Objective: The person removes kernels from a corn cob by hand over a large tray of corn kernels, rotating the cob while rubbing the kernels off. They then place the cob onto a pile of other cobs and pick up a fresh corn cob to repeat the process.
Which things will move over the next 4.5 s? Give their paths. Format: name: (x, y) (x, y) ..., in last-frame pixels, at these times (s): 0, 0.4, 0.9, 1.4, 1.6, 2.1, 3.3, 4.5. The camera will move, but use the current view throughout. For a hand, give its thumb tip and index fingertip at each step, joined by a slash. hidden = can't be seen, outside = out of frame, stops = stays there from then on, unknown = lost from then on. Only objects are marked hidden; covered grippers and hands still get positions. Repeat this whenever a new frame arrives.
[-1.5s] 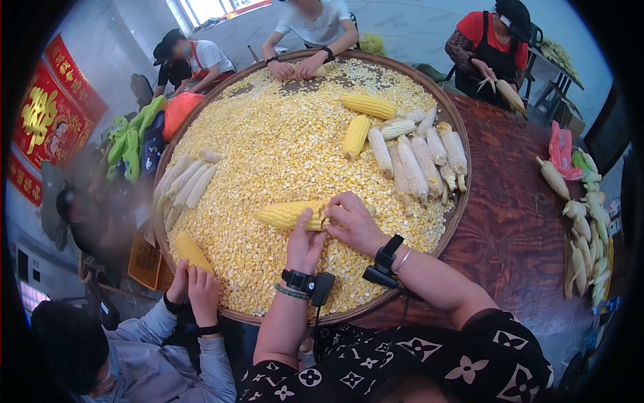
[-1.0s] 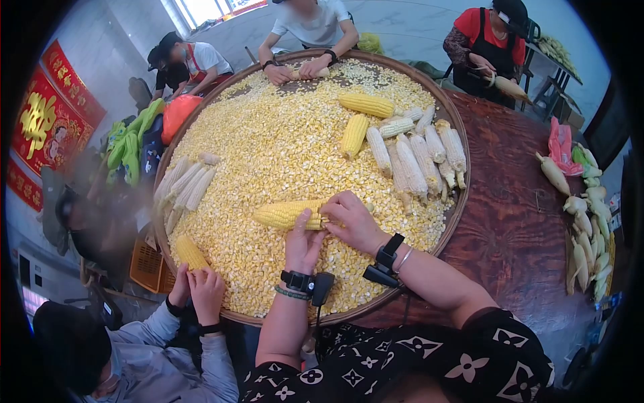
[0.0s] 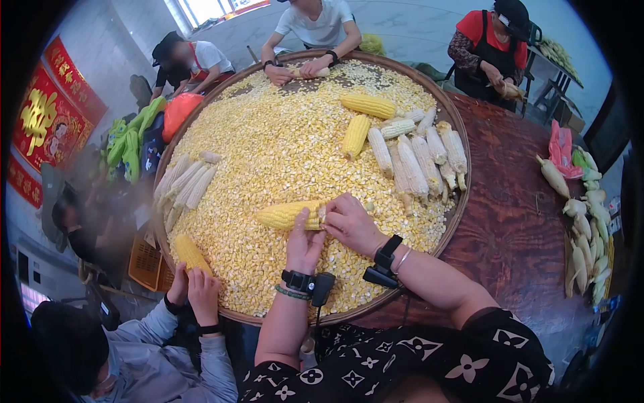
right hand: (327, 227)/(331, 221) (326, 227)/(330, 216) (328, 219)/(327, 197) (329, 221)/(332, 211) (330, 220)/(333, 209) (329, 220)/(332, 205) (329, 224)/(329, 214) (328, 225)/(321, 202)

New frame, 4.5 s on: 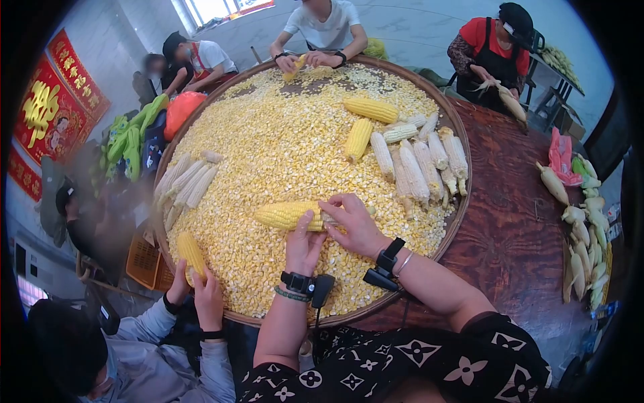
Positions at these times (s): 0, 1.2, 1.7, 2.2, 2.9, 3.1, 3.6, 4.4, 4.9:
right hand: (330, 227)/(323, 204) (330, 229)/(320, 208) (330, 228)/(330, 216) (331, 227)/(331, 214) (330, 227)/(332, 215) (331, 230)/(331, 217) (329, 230)/(323, 215) (329, 231)/(329, 218) (333, 224)/(330, 195)

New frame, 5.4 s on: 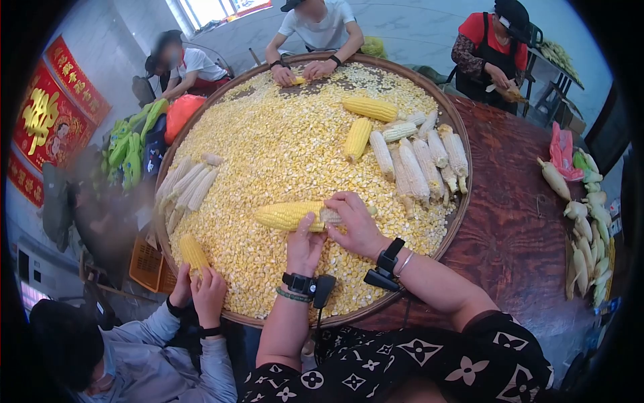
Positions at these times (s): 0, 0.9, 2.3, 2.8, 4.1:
right hand: (331, 225)/(329, 202) (330, 224)/(334, 207) (332, 225)/(335, 209) (331, 224)/(338, 213) (332, 225)/(332, 199)

